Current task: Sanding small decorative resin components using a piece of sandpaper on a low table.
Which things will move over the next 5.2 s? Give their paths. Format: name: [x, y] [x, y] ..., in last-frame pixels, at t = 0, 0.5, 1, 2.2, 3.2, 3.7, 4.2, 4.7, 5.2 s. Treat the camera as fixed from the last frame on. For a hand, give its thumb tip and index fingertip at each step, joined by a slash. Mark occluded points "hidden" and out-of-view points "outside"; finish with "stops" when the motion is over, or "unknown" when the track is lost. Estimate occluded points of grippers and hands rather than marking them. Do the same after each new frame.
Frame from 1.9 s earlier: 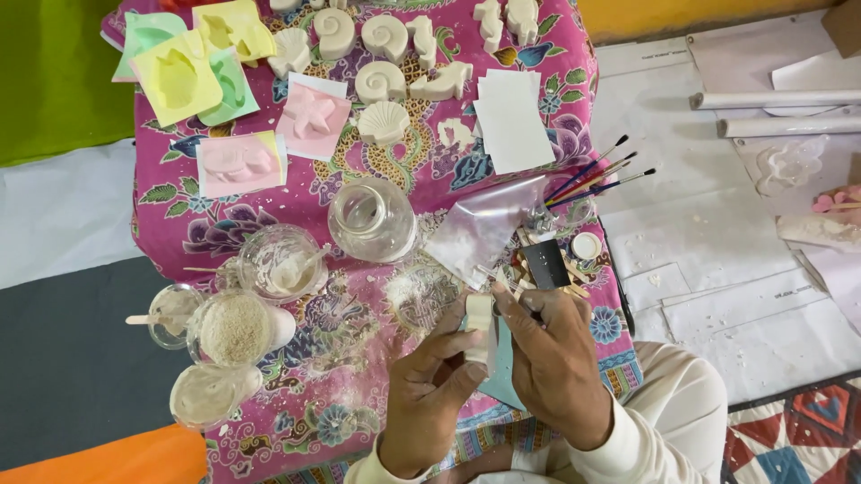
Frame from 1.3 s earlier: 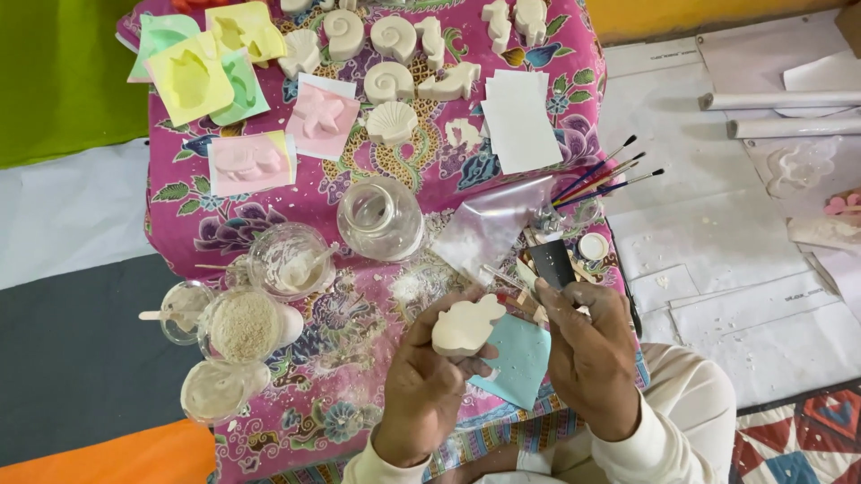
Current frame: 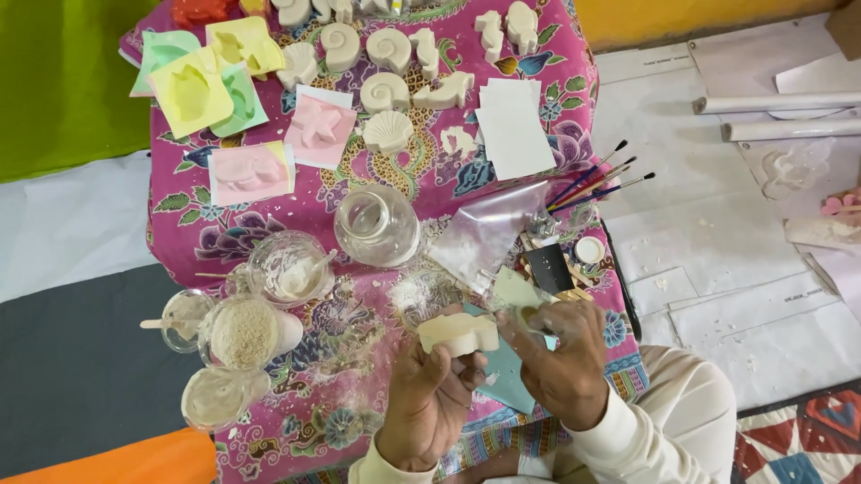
cream fish-shaped resin piece: [457, 333] [452, 326] [455, 325] [451, 340] [450, 339] [448, 337] [447, 336] [449, 341] [440, 329]
small folded grey-green sandpaper: [517, 292] [513, 294] [515, 285] [506, 344] [510, 339] [523, 319] [514, 331] [518, 308] [515, 301]
left hand: [439, 353]/[459, 310] [422, 331]/[460, 311] [423, 328]/[463, 323] [418, 339]/[457, 305] [422, 353]/[445, 317] [421, 348]/[446, 311] [445, 368]/[429, 303] [441, 370]/[435, 308] [404, 330]/[439, 310]
right hand: [519, 335]/[498, 320] [518, 334]/[491, 314] [526, 315]/[492, 300] [521, 363]/[540, 353] [515, 358]/[519, 338] [528, 329]/[523, 305] [531, 345]/[530, 330] [532, 320]/[533, 308] [520, 315]/[523, 297]

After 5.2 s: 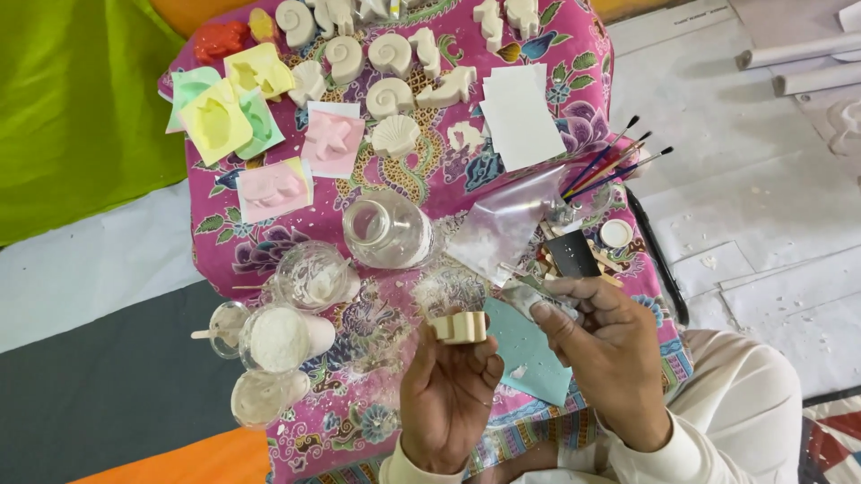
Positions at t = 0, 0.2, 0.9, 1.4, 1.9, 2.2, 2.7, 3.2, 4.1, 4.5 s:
cream fish-shaped resin piece: [459, 328] [460, 324] [470, 334] [452, 344] [450, 352] [457, 347] [461, 342] [458, 324] [429, 296] [424, 292]
small folded grey-green sandpaper: [537, 298] [512, 313] [517, 321] [535, 272] [518, 317] [517, 322] [505, 331] [476, 305] [527, 286] [509, 302]
left hand: [423, 329]/[458, 309] [429, 339]/[447, 291] [454, 351]/[453, 301] [408, 336]/[453, 327] [436, 344]/[442, 322] [438, 338]/[446, 322] [440, 330]/[455, 318] [421, 303]/[460, 294] [408, 303]/[424, 261] [385, 294]/[428, 273]
right hand: [541, 313]/[545, 293] [520, 332]/[530, 301] [523, 338]/[531, 324] [543, 293]/[544, 245] [504, 334]/[496, 331] [513, 343]/[516, 335] [533, 339]/[516, 318] [502, 314]/[509, 294] [538, 305]/[537, 290] [502, 324]/[516, 316]

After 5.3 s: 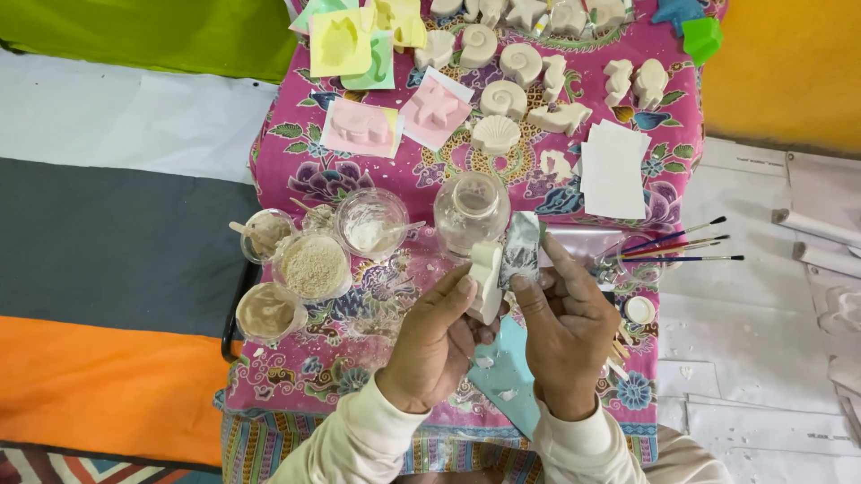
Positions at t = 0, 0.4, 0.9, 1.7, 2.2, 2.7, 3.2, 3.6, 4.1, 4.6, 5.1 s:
cream fish-shaped resin piece: [484, 281] [480, 284] [484, 286] [494, 291] [498, 296] [491, 299] [498, 321] [496, 320] [492, 319] [501, 325] [501, 326]
small folded grey-green sandpaper: [521, 250] [518, 255] [511, 267] [550, 282] [529, 293] [558, 273] [536, 279] [524, 293] [548, 277] [542, 313] [526, 314]
left hand: [468, 285]/[492, 262] [457, 283]/[485, 263] [461, 291]/[471, 265] [481, 308]/[494, 263] [487, 314]/[501, 275] [462, 303]/[495, 265] [486, 317]/[516, 302] [495, 320]/[513, 286] [478, 313]/[508, 290] [508, 350]/[513, 289] [509, 349]/[511, 286]
right hand: [517, 283]/[546, 241] [514, 288]/[539, 248] [511, 298]/[527, 261] [560, 312]/[569, 280] [546, 320]/[551, 298] [563, 305]/[581, 274] [555, 308]/[558, 278] [554, 315]/[548, 292] [568, 299]/[569, 283] [560, 315]/[549, 306] [546, 320]/[537, 308]

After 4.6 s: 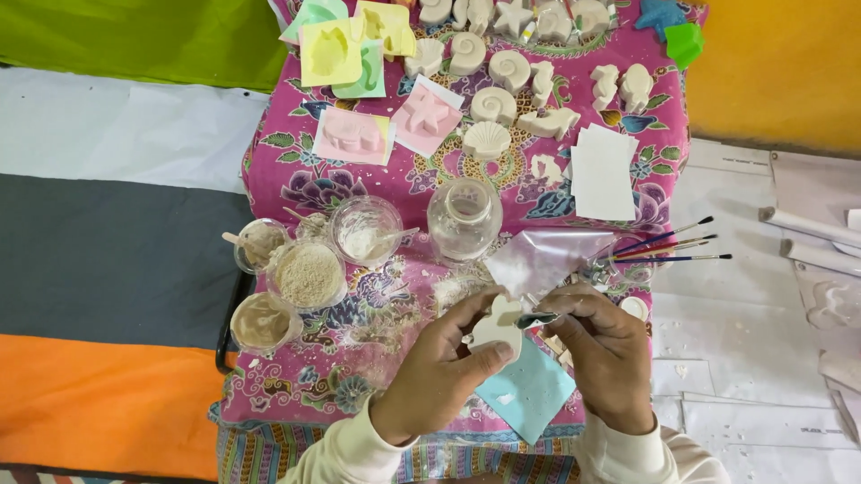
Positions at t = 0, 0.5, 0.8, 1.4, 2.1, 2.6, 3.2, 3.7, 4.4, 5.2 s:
small folded grey-green sandpaper: [535, 319] [520, 320] [514, 319] [560, 311] [556, 324] [520, 322] [525, 323] [528, 323] [552, 321] [539, 337]
left hand: [504, 353]/[507, 295] [505, 352]/[505, 292] [505, 349]/[506, 291] [490, 340]/[492, 312] [495, 342]/[495, 311] [495, 344]/[495, 311] [505, 343]/[491, 312] [506, 348]/[493, 319] [497, 350]/[491, 317] [500, 354]/[493, 324]
right hand: [552, 320]/[542, 311] [540, 325]/[531, 313] [537, 326]/[527, 317] [580, 323]/[571, 313] [562, 349]/[570, 336] [525, 352]/[536, 339] [529, 354]/[541, 342] [532, 348]/[543, 335] [560, 354]/[572, 341] [547, 370]/[561, 357]

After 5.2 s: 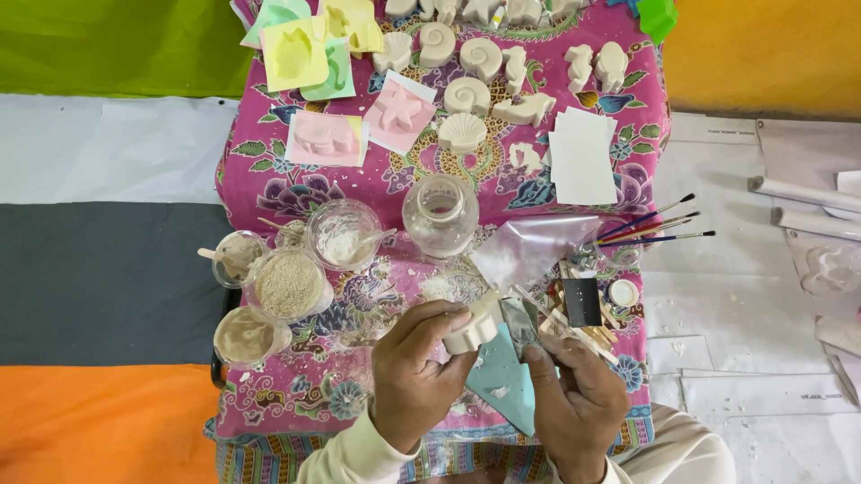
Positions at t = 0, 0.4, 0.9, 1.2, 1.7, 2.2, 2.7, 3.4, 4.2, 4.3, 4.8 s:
cream fish-shaped resin piece: [474, 324] [471, 325] [479, 323] [482, 333] [497, 327] [491, 324] [483, 324] [482, 311] [482, 325] [484, 329] [487, 340]
small folded grey-green sandpaper: [519, 323] [507, 323] [560, 279] [499, 296] [506, 293] [501, 318] [496, 341] [528, 335] [544, 326] [550, 327] [533, 324]
left hand: [479, 344]/[467, 316] [475, 343]/[467, 314] [471, 344]/[473, 332] [472, 348]/[475, 345] [475, 356]/[475, 307] [462, 331]/[470, 312] [482, 346]/[473, 297] [473, 337]/[470, 306] [471, 341]/[464, 297] [470, 340]/[465, 298] [480, 348]/[481, 309]
right hand: [529, 355]/[542, 341] [514, 352]/[527, 335] [573, 311]/[606, 273] [507, 363]/[500, 312] [508, 344]/[510, 311] [510, 327]/[500, 320] [517, 317]/[497, 332] [534, 350]/[531, 329] [540, 343]/[536, 329] [552, 337]/[546, 329] [523, 333]/[519, 315]

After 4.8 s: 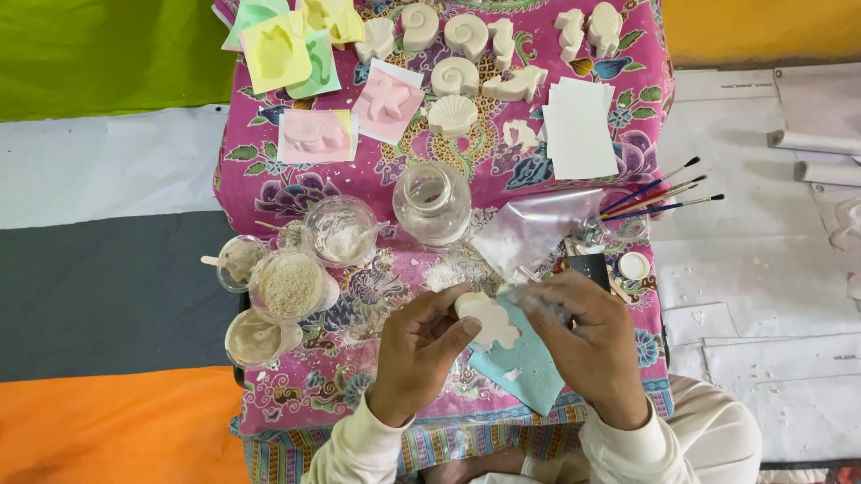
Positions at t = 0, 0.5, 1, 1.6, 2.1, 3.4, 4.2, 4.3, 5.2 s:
cream fish-shaped resin piece: [486, 320] [456, 331] [462, 337] [469, 333] [468, 326] [464, 334] [467, 330] [468, 330] [472, 322]
small folded grey-green sandpaper: [533, 301] [532, 315] [507, 325] [492, 325] [522, 317] [477, 347] [499, 340] [498, 341] [502, 329]
left hand: [478, 329]/[478, 289] [414, 300]/[471, 297] [450, 312]/[469, 304] [446, 319]/[484, 288] [440, 305]/[476, 289] [450, 322]/[468, 289] [469, 351]/[464, 289] [471, 353]/[464, 291] [478, 360]/[467, 293]
right hand: [523, 311]/[518, 293] [536, 326]/[536, 314] [511, 342]/[510, 314] [491, 354]/[500, 328] [538, 331]/[537, 298] [481, 382]/[464, 370] [525, 364]/[500, 349] [522, 361]/[498, 347] [505, 359]/[502, 329]

